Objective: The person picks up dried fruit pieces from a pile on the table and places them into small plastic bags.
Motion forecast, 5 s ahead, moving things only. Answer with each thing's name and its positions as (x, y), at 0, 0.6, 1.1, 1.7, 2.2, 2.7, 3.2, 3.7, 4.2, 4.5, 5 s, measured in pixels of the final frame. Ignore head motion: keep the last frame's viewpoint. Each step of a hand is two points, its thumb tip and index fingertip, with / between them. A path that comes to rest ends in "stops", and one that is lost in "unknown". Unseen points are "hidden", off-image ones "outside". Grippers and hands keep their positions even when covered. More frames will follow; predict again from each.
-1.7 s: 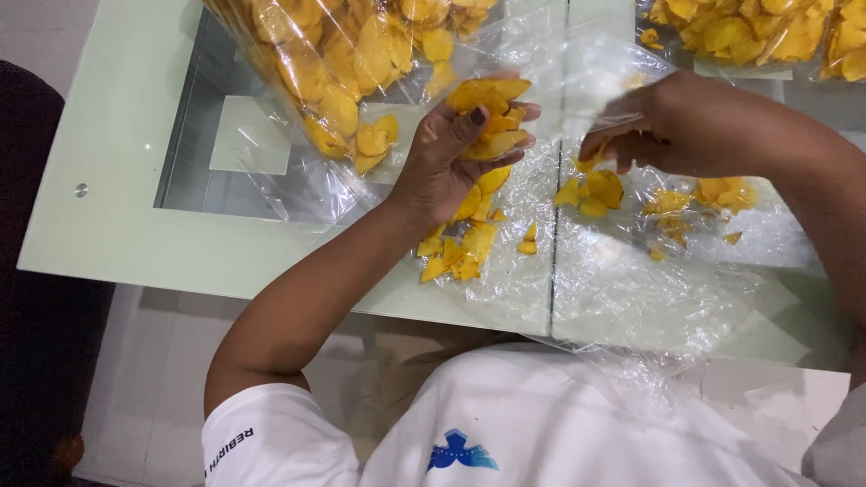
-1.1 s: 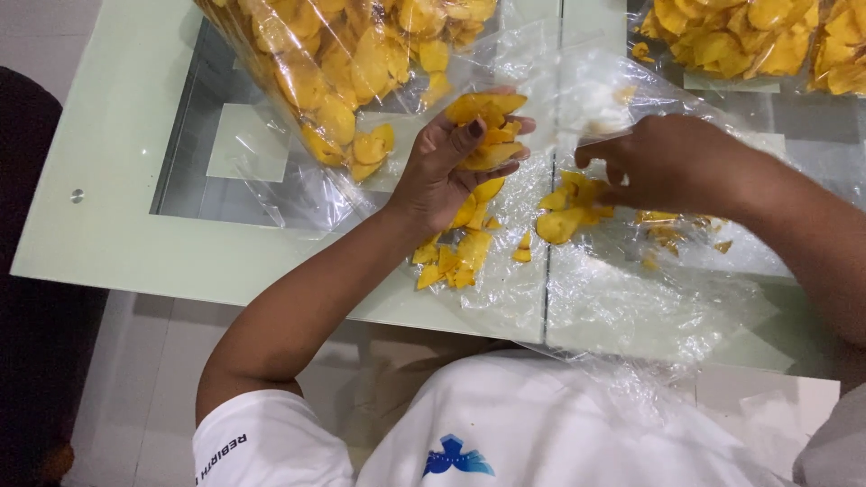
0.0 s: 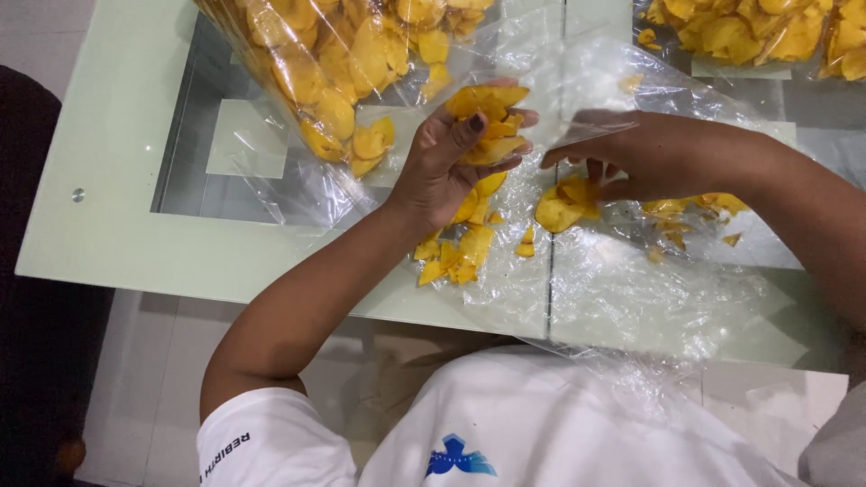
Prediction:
small clear plastic bag of dried fruit: (490, 124) (490, 124) (491, 126) (500, 128) (504, 132) (506, 131) (507, 123) (501, 118) (501, 116) (503, 114) (505, 123)
handful of yellow dried fruit pieces: (574, 198) (586, 185) (607, 186) (726, 99) (637, 75) (628, 11) (629, 29) (611, 32) (549, 76) hidden hidden
left hand: (480, 119)/(507, 88) (481, 120)/(509, 90) (481, 119)/(510, 89) (490, 126)/(518, 93) (495, 133)/(521, 100) (478, 120)/(519, 91) (469, 116)/(509, 102) (464, 118)/(503, 78) (472, 121)/(507, 78) (471, 119)/(507, 76) (480, 127)/(513, 84)
right hand: (600, 196)/(552, 176) (607, 189)/(593, 180) (628, 189)/(607, 181) (743, 114)/(721, 89) (644, 95)/(638, 70) (606, 40)/(617, 39) (638, 23)/(585, 45) (609, 38)/(622, 15) (598, 41)/(562, 24) (593, 50)/(596, 49) (595, 108)/(567, 82)

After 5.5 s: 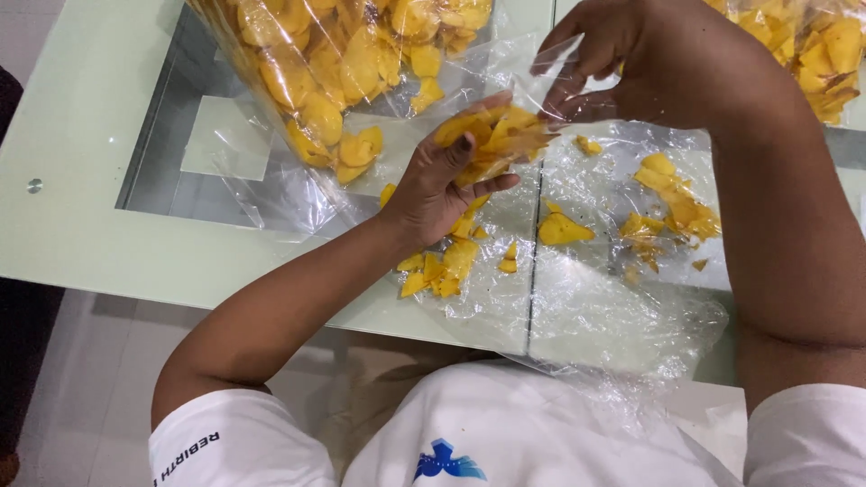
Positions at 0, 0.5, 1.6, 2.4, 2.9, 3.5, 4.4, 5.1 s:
small clear plastic bag of dried fruit: (495, 139) (491, 141) (484, 156) (476, 138) (471, 137) (469, 134) (474, 136) (472, 125)
left hand: (468, 140)/(500, 101) (471, 140)/(499, 110) (487, 157)/(504, 123) (468, 129)/(490, 111) (470, 123)/(481, 117) (465, 119)/(476, 113) (468, 122)/(480, 115) (448, 121)/(479, 91)
right hand: (559, 123)/(545, 111) (552, 151)/(530, 121) (512, 132)/(496, 127) (519, 108)/(488, 86) (508, 103)/(488, 89) (507, 98)/(491, 84) (508, 90)/(500, 84) (523, 75)/(516, 70)

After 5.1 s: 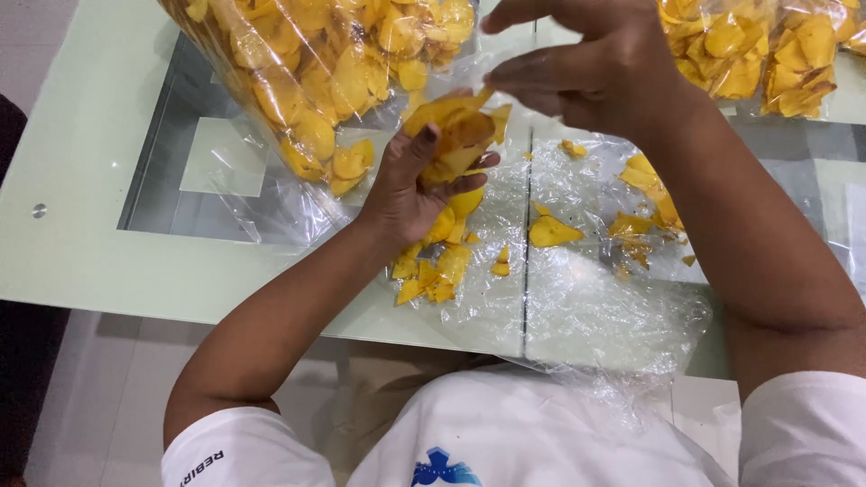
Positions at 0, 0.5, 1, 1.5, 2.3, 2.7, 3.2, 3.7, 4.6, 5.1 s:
small clear plastic bag of dried fruit: (456, 133) (448, 140) (445, 136) (434, 130) (431, 126) (428, 129) (430, 131) (435, 135) (517, 261) (491, 278)
left hand: (431, 129)/(463, 99) (442, 132)/(467, 95) (439, 124)/(456, 86) (443, 128)/(442, 85) (442, 133)/(435, 74) (449, 138)/(439, 76) (444, 134)/(440, 80) (442, 131)/(445, 84) (499, 257)/(531, 211) (458, 273)/(489, 234)
right hand: (499, 83)/(493, 79) (478, 120)/(472, 111) (496, 102)/(482, 93) (524, 43)/(475, 60) (517, 74)/(462, 98) (488, 123)/(447, 108) (487, 120)/(449, 113) (484, 119)/(463, 101) (579, 265)/(539, 244) (641, 210)/(625, 218)

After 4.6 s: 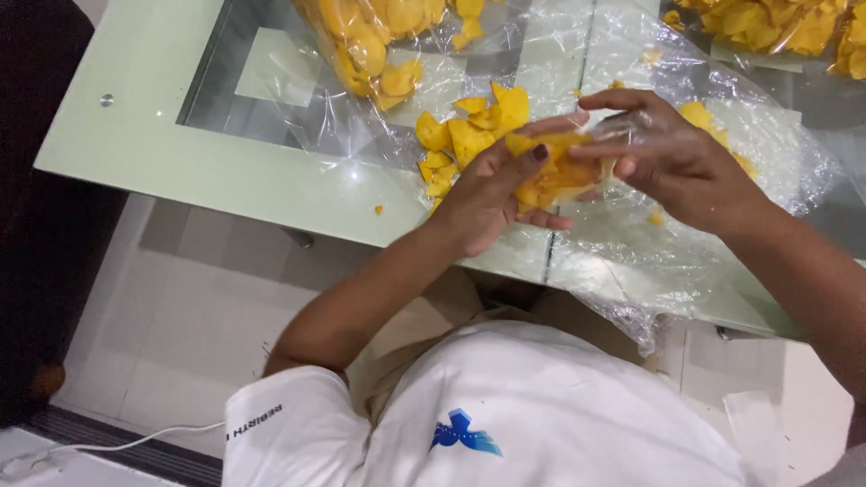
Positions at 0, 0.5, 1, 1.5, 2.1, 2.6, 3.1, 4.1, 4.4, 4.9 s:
small clear plastic bag of dried fruit: (558, 165) (527, 190) (525, 188) (526, 188) (445, 154) (401, 150) (369, 151) (441, 165) (480, 185) (510, 120)
small pile of yellow dried fruit slices: (470, 135) (470, 135) (470, 135) (470, 135) (470, 135) (470, 135) (428, 138) (526, 120) stops
crinkled clear plastic sheet: (629, 216) (629, 216) (629, 216) (629, 216) (629, 216) (629, 216) (629, 216) (623, 212) (641, 211) (645, 229)
left hand: (541, 152)/(577, 121) (496, 176)/(530, 149) (504, 185)/(518, 151) (507, 188)/(524, 153) (414, 161)/(426, 131) (373, 148)/(378, 122) (339, 161)/(344, 131) (417, 154)/(424, 142) (460, 173)/(466, 166) (476, 104)/(488, 113)
right hand: (620, 169)/(581, 150) (691, 129)/(672, 141) (605, 197)/(586, 182) (650, 163)/(615, 150) (707, 146)/(679, 142) (749, 259)/(736, 251) (440, 224)/(412, 199) (608, 42)/(607, 18) (642, 54)/(638, 29) (662, 68)/(651, 28)

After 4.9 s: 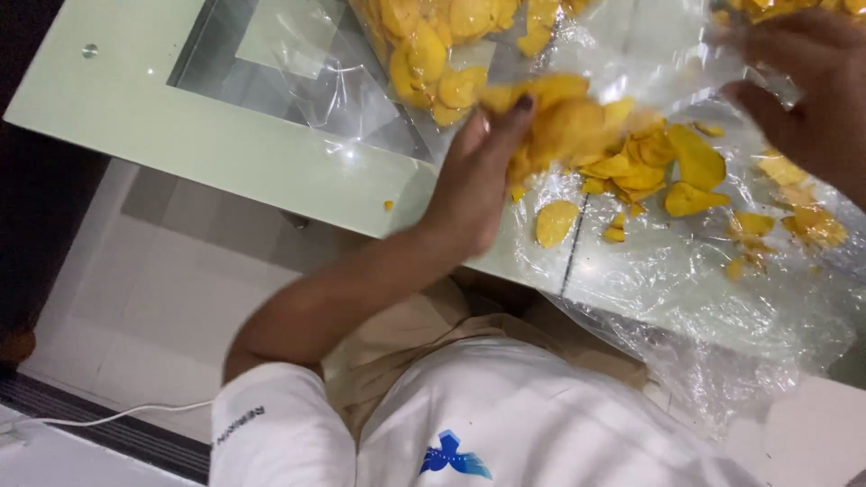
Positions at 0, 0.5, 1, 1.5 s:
small clear plastic bag of dried fruit: (558, 122) (597, 27) (594, 33) (593, 45)
small pile of yellow dried fruit slices: (643, 162) (638, 146) (617, 172) (633, 167)
left hand: (526, 102)/(530, 111) outside/(567, 22) (568, 7)/(577, 8) (584, 37)/(582, 26)
right hand: (723, 78)/(717, 33) (563, 225)/(553, 211) (613, 212)/(572, 164) (630, 178)/(618, 155)

